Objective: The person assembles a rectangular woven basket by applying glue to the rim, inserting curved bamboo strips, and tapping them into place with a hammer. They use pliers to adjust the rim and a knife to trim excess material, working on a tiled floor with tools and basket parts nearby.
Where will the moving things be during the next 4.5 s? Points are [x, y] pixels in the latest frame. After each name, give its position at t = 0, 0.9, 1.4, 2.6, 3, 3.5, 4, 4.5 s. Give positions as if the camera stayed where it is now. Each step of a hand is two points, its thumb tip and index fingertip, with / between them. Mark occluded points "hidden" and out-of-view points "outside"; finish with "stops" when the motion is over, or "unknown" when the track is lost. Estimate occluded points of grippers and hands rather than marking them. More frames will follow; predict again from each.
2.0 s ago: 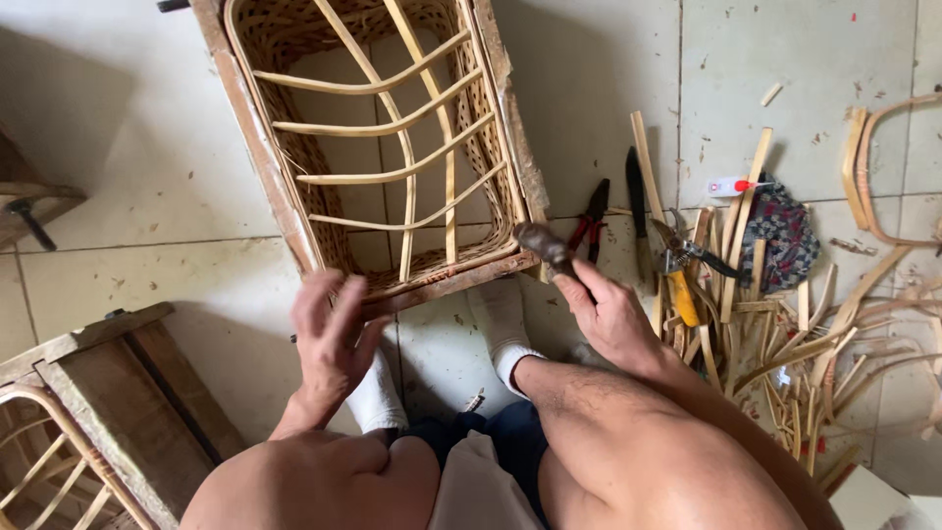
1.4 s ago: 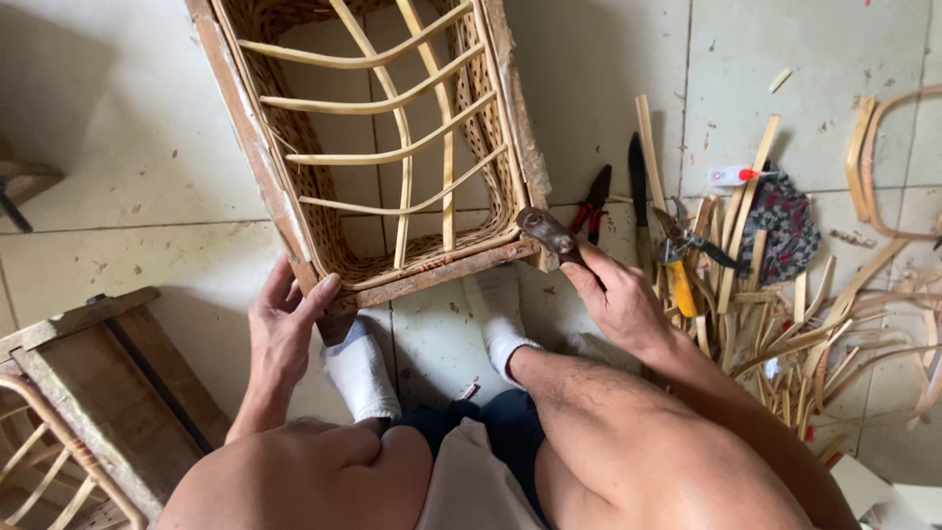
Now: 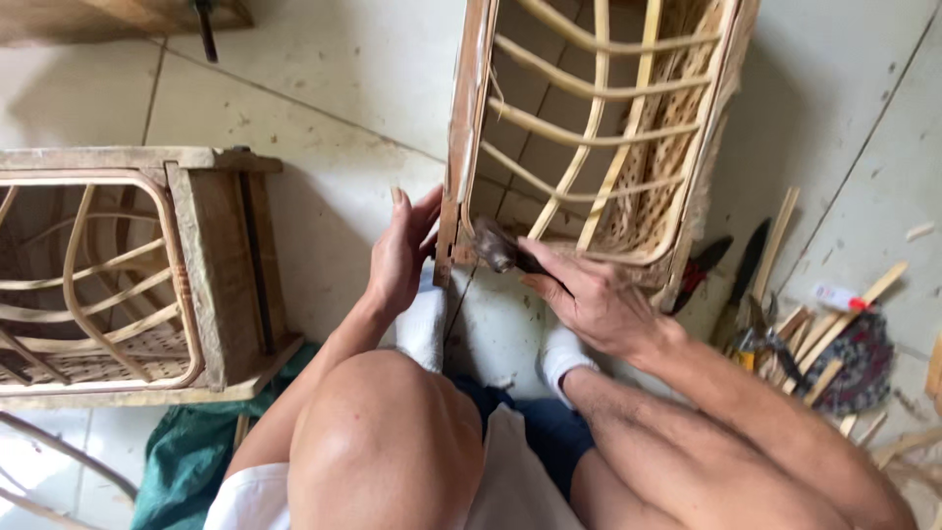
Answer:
woven basket in wooden mold frame: [596, 103] [600, 93] [616, 112] [598, 86] [601, 82] [604, 68] stops
dark hammer: [521, 259] [531, 271] [650, 303] [815, 89] outside outside outside [496, 133]
left hand: [394, 193]/[441, 184] [414, 207]/[436, 196] [486, 281]/[491, 233] [443, 124]/[428, 85] [456, 123]/[438, 83] [479, 107]/[453, 58] [445, 65]/[451, 49] [399, 172]/[414, 173]
right hand: [529, 284]/[513, 247] [541, 300]/[530, 260] [600, 334]/[606, 301] [774, 22]/[751, 52] outside outside outside [513, 194]/[510, 203]

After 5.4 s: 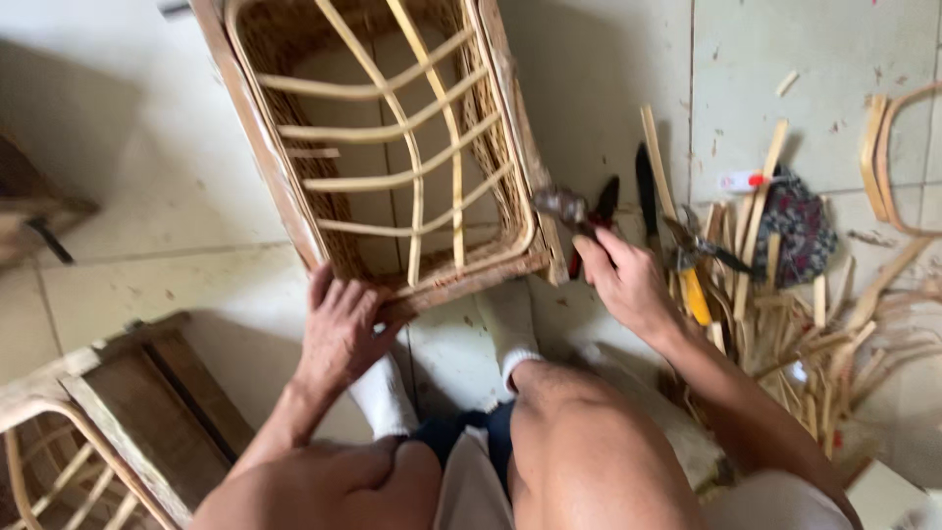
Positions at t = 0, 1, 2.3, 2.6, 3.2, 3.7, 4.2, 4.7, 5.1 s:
woven basket in wooden mold frame: [383, 125] [390, 128] [398, 119] [407, 156] [415, 190] [384, 197] [395, 200] [427, 196] [421, 199]
dark hammer: [586, 228] [569, 117] stops
left hand: [405, 314]/[389, 291] [398, 319]/[385, 287] [222, 120]/[202, 131] [241, 243]/[227, 252] [298, 347]/[257, 327] [354, 343]/[364, 324] [369, 351]/[351, 319] [376, 346]/[360, 315] [372, 349]/[354, 320]
right hand: [588, 245]/[580, 242] [590, 183]/[585, 169] [612, 127]/[600, 82] [590, 75]/[607, 42] [592, 215]/[595, 190] [618, 203]/[590, 191] [585, 173]/[603, 136] [609, 188]/[608, 179] [652, 250]/[657, 247]

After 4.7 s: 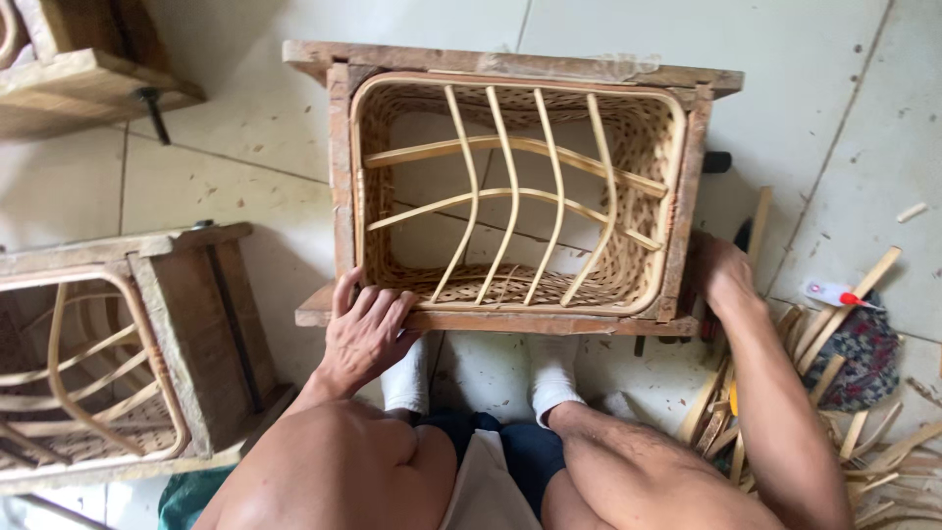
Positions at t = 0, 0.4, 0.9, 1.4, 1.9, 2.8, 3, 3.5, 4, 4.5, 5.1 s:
woven basket in wooden mold frame: [515, 199] [507, 199] [439, 185] [508, 198] [531, 192] [537, 192] [542, 190] [542, 192] [542, 194] [534, 197] [525, 201]
glue bottle with red cap: [830, 293] [830, 293] [830, 293] [846, 291] [785, 185] [514, 79] [507, 77] [496, 70] [524, 73] [537, 82] [596, 94]
left hand: [413, 326]/[412, 293] [410, 328]/[405, 295] [265, 256]/[252, 230] [341, 128]/[332, 105] [378, 113]/[348, 82] [409, 122]/[368, 85] [411, 119]/[368, 80] [412, 118]/[367, 77] [404, 116]/[373, 90] [402, 123]/[366, 98] [384, 120]/[354, 96]
right hand: [685, 249]/[685, 239] [708, 328]/[713, 326] [815, 322]/[854, 322] [857, 256]/[869, 263] [755, 201]/[783, 164] [520, 122]/[523, 58] [514, 118]/[514, 57] [509, 108]/[504, 46] [528, 103]/[533, 52] [540, 118]/[548, 63] [588, 122]/[604, 74]

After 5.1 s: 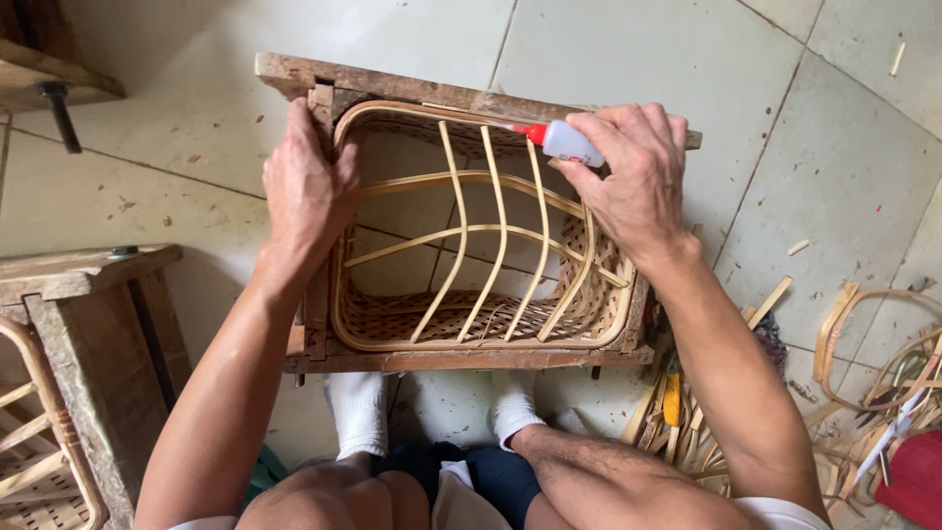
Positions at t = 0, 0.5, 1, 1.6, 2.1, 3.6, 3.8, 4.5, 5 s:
woven basket in wooden mold frame: [478, 224] [473, 233] [465, 236] [452, 237] [437, 235] [422, 231] [422, 232] [427, 228] [435, 225]
glue bottle with red cap: [564, 141] [590, 146] [607, 154] [634, 161] [661, 165] [660, 269] [653, 267] [641, 302] [634, 314]
left hand: [338, 137]/[306, 109] [338, 148]/[311, 124] [320, 153]/[294, 127] [309, 152]/[286, 129] [302, 147]/[279, 128] [291, 149]/[251, 114] [288, 151]/[248, 107] [304, 149]/[257, 111] [311, 144]/[263, 112]
right hand: [551, 162]/[568, 122] [571, 162]/[588, 126] [589, 163]/[604, 137] [615, 168]/[628, 143] [633, 170]/[650, 145] [631, 263]/[625, 279] [629, 256]/[623, 274] [621, 293]/[615, 303] [619, 304]/[615, 316]

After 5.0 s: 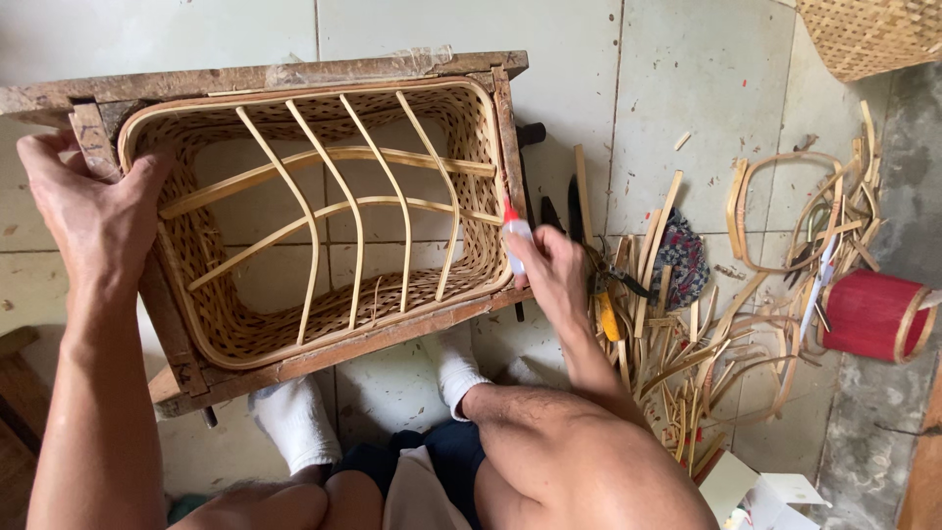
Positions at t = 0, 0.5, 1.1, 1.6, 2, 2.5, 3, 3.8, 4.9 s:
woven basket in wooden mold frame: [324, 218] [323, 218] [316, 217] [295, 225] [234, 188] [233, 142] [314, 175] [310, 180] [344, 181]
glue bottle with red cap: [515, 238] [521, 258] [571, 299] [587, 286] [624, 206] [625, 193] stops
red and black pliers: [549, 215] [549, 215] [549, 215] [549, 215] [549, 215] [549, 215] [544, 246] [382, 139] [343, 78]
left hand: [146, 172]/[74, 152] [136, 179]/[74, 150] [144, 170]/[70, 129] [177, 132]/[138, 124] [182, 124]/[140, 133] [80, 218]/[17, 264] [212, 284]/[169, 338] [391, 72]/[418, 103] [306, 1]/outside
right hand: [516, 237]/[522, 250] [517, 259]/[520, 267] [566, 310]/[568, 291] [570, 290]/[581, 285] [601, 203]/[619, 203] [530, 281]/[551, 263] [525, 259]/[540, 257] [415, 210]/[415, 225] [370, 121]/[354, 120]

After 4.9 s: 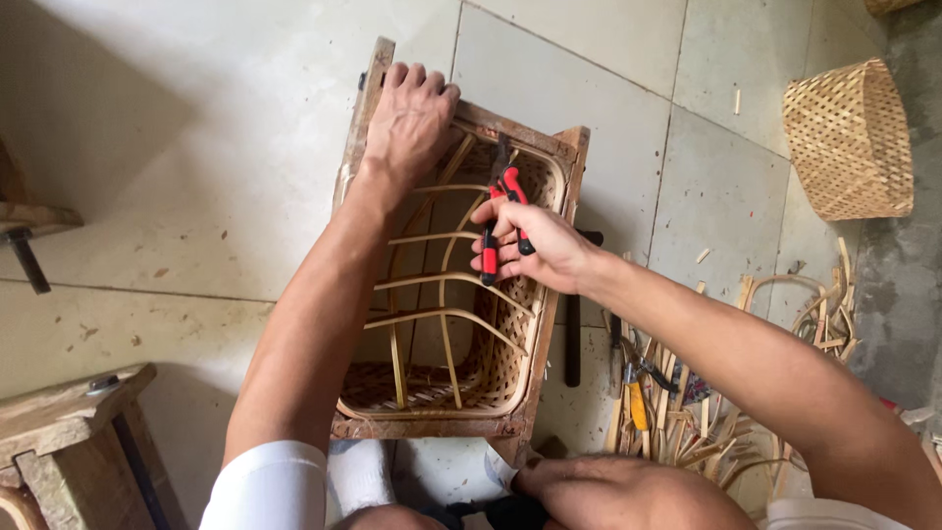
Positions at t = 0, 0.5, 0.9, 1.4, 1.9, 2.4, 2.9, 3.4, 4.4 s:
woven basket in wooden mold frame: [449, 265] [449, 269] [450, 270] [319, 261] [343, 268] [422, 262] stops
glue bottle with red cap: [660, 299] [660, 299] [660, 299] [660, 299] [659, 296] [549, 173] [520, 145] [525, 144] [567, 164]
red and black pliers: [503, 203] [513, 205] [600, 316] [548, 346] stops
left hand: [444, 123]/[443, 96] [456, 133]/[445, 94] [373, 129]/[355, 86] [224, 363]/[206, 323] [226, 371]/[207, 345] [263, 368]/[253, 346] [299, 371]/[280, 344] [299, 372]/[282, 344] [291, 371]/[275, 346]
right hand: [498, 228]/[478, 222] [522, 237]/[494, 225] [583, 345]/[581, 350] [570, 359]/[575, 352] [644, 275]/[651, 285] [534, 194]/[550, 160] [517, 170]/[525, 130] [520, 167]/[528, 134] [554, 179]/[564, 152]

